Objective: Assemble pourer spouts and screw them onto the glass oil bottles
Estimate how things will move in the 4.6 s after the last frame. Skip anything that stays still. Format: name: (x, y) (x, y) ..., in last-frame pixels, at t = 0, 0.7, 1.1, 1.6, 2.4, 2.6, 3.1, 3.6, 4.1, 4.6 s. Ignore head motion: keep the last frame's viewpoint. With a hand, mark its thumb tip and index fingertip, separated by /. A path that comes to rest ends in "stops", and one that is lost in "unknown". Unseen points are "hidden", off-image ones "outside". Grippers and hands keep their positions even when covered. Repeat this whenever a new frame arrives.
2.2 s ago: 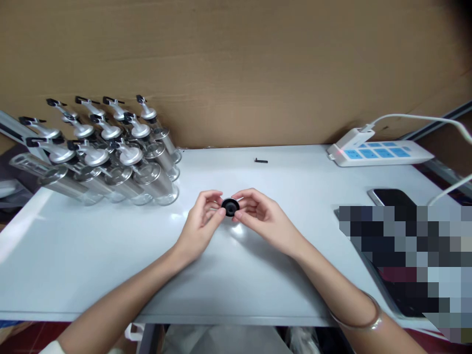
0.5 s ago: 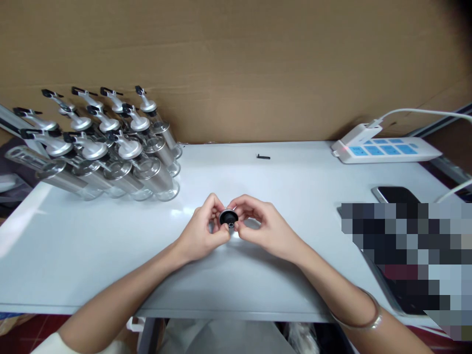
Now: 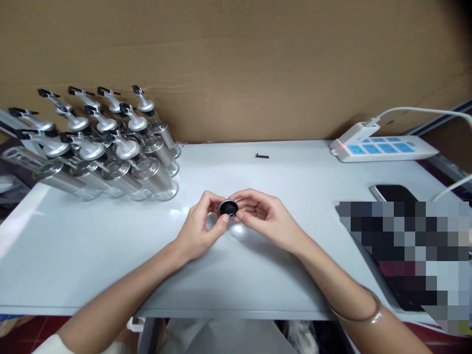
silver pourer spout with black stopper: (229, 208) (233, 201) (230, 205) (231, 207) (240, 216) (244, 220) (243, 219) (241, 215) stops
small black plastic lever: (262, 156) (262, 156) (262, 156) (262, 156) (262, 156) (259, 156) (258, 173) (246, 197) (253, 192) (246, 197)
left hand: (228, 214)/(225, 207) (235, 219)/(231, 200) (236, 218)/(228, 201) (235, 220)/(236, 201) (244, 231)/(248, 216) (245, 235)/(251, 220) (244, 235)/(252, 220) (242, 230)/(249, 216) (242, 230)/(252, 218) (242, 231)/(253, 218)
right hand: (234, 216)/(230, 204) (236, 213)/(234, 203) (235, 212)/(232, 209) (238, 209)/(231, 207) (254, 194)/(242, 186) (261, 176)/(259, 158) (263, 181)/(254, 178) (254, 198)/(240, 198) (251, 193)/(248, 193) (244, 198)/(248, 200)

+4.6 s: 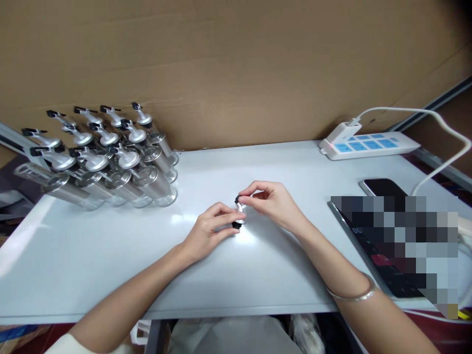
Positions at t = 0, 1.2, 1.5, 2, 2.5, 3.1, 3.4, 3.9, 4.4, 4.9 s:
silver pourer spout with black stopper: (238, 215) (237, 215) (232, 209) (228, 205) (229, 205) (229, 207) (231, 197) (236, 192) (245, 187) (251, 186)
small black plastic lever: (239, 198) (238, 200) (233, 194) (229, 190) (229, 191) (231, 196) (233, 186) (241, 182) (254, 177) (262, 174)
glass oil bottle with steel sleeve: (67, 189) (67, 189) (67, 189) (67, 189) (67, 189) (67, 189) (67, 189) (60, 188) (71, 218) (200, 228)
left hand: (238, 230)/(248, 218) (238, 230)/(235, 193) (235, 224)/(229, 188) (232, 220)/(225, 186) (231, 219)/(225, 187) (230, 220)/(231, 189) (211, 213)/(194, 185) (43, 169)/(27, 172) (39, 199)/(36, 205) (196, 229)/(196, 206)
right hand: (239, 199)/(242, 201) (238, 202)/(239, 201) (241, 198)/(231, 195) (233, 214)/(225, 188) (234, 211)/(224, 193) (227, 216)/(230, 212) (231, 204)/(234, 200) (237, 198)/(242, 196) (246, 190)/(251, 189) (250, 189)/(254, 189)

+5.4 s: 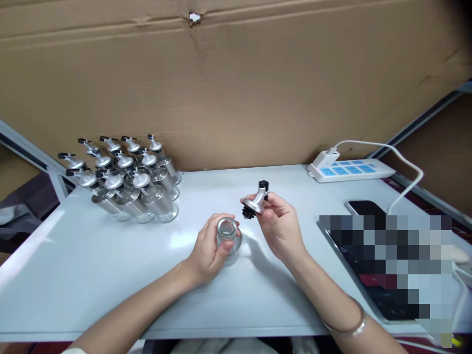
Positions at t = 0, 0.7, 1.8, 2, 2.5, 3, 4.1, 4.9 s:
silver pourer spout with black stopper: (254, 202) (236, 221) (240, 221) (238, 219) (236, 229) (234, 233) (236, 234) (84, 226)
small black plastic lever: (265, 189) (250, 207) (254, 207) (248, 203) (248, 217) (242, 222) (243, 223) (75, 216)
glass oil bottle with steel sleeve: (229, 240) (234, 244) (237, 244) (237, 243) (236, 245) (235, 247) (234, 251) (117, 242)
left hand: (230, 242)/(234, 218) (236, 247)/(239, 221) (239, 252)/(231, 217) (239, 251)/(228, 217) (235, 250)/(228, 227) (235, 247)/(233, 232) (238, 248)/(233, 234) (99, 234)/(72, 239)
right hand: (264, 213)/(252, 201) (239, 236)/(233, 218) (243, 228)/(237, 220) (242, 224)/(233, 217) (238, 233)/(234, 223) (236, 237)/(230, 228) (241, 238)/(230, 228) (241, 233)/(237, 215)

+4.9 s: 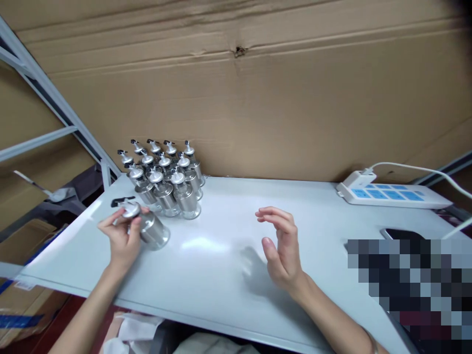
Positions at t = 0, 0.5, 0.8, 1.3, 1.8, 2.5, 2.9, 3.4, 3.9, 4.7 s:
silver pourer spout with black stopper: (130, 209) (103, 179) (112, 177) (114, 174) stops
glass oil bottle with steel sleeve: (150, 228) (123, 200) (131, 198) (132, 195) stops
glass oil bottle with steel sleeve: (187, 199) (187, 199) (187, 199) (187, 199) (187, 199) (200, 207) (250, 236) (261, 245) (259, 250) hidden
silver pourer spout with black stopper: (177, 176) (177, 176) (177, 176) (177, 176) (177, 176) (195, 183) (252, 214) (263, 229) (267, 230) hidden
small black plastic lever: hidden hidden hidden hidden hidden hidden (254, 204) (268, 219) (277, 221) (277, 237)
left hand: (140, 218)/(121, 218) (110, 184)/(99, 183) (121, 182)/(110, 179) (119, 181)/(110, 175) (196, 196)/(180, 172) (201, 197)/(189, 178) (255, 233)/(251, 204) (255, 249)/(255, 216) (248, 228)/(263, 230) unknown
right hand: (265, 236)/(264, 217) (255, 237)/(253, 223) (253, 235)/(250, 222) (257, 235)/(254, 221) (258, 233)/(255, 219) (260, 231)/(260, 218) (280, 218)/(282, 205) (277, 233)/(266, 221) (278, 233)/(282, 218) (281, 249)/(278, 221)

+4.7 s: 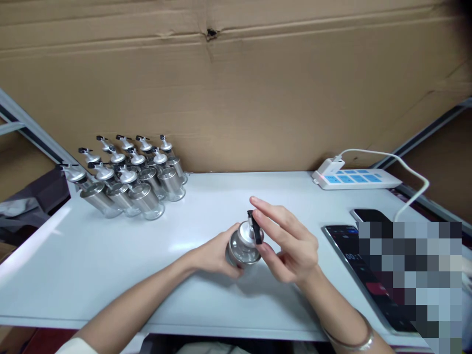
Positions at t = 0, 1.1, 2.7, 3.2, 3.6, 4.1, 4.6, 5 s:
glass oil bottle with steel sleeve: hidden (250, 255) (242, 243) (241, 245) (242, 243) (242, 241) (180, 201) (165, 198)
silver pourer spout with black stopper: hidden (260, 240) (253, 223) (248, 222) (253, 224) (261, 197) (256, 200) (260, 202)
small black plastic lever: (256, 230) (266, 229) (249, 190) stops
right hand: (262, 242)/(256, 214) (272, 239)/(258, 223) (269, 232)/(252, 207) (247, 237)/(238, 212) (252, 239)/(246, 211) (275, 190)/(255, 200) (267, 194)/(254, 202) (270, 198)/(256, 202)

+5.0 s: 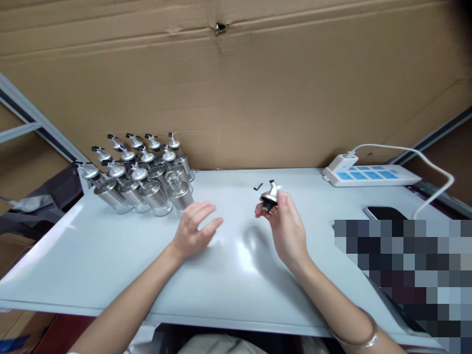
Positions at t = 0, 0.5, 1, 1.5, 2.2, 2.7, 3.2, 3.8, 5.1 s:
silver pourer spout with black stopper: (271, 198) (269, 198) (246, 208) (231, 223) (226, 227) (230, 226) (225, 234) (228, 225) (229, 234)
left hand: (209, 218)/(218, 215) (203, 207)/(208, 200) (213, 213)/(215, 203) (231, 233)/(234, 223) (222, 220)/(219, 234) (231, 234)/(232, 225) (222, 222)/(224, 236) (231, 230)/(234, 225) (232, 224)/(230, 232)
right hand: (281, 193)/(266, 198) (279, 196)/(265, 200) (251, 205)/(244, 210) (229, 228)/(234, 225) (229, 230)/(226, 236) (233, 223)/(233, 219) (232, 223)/(237, 238) (239, 219)/(249, 235) (246, 208)/(246, 209)

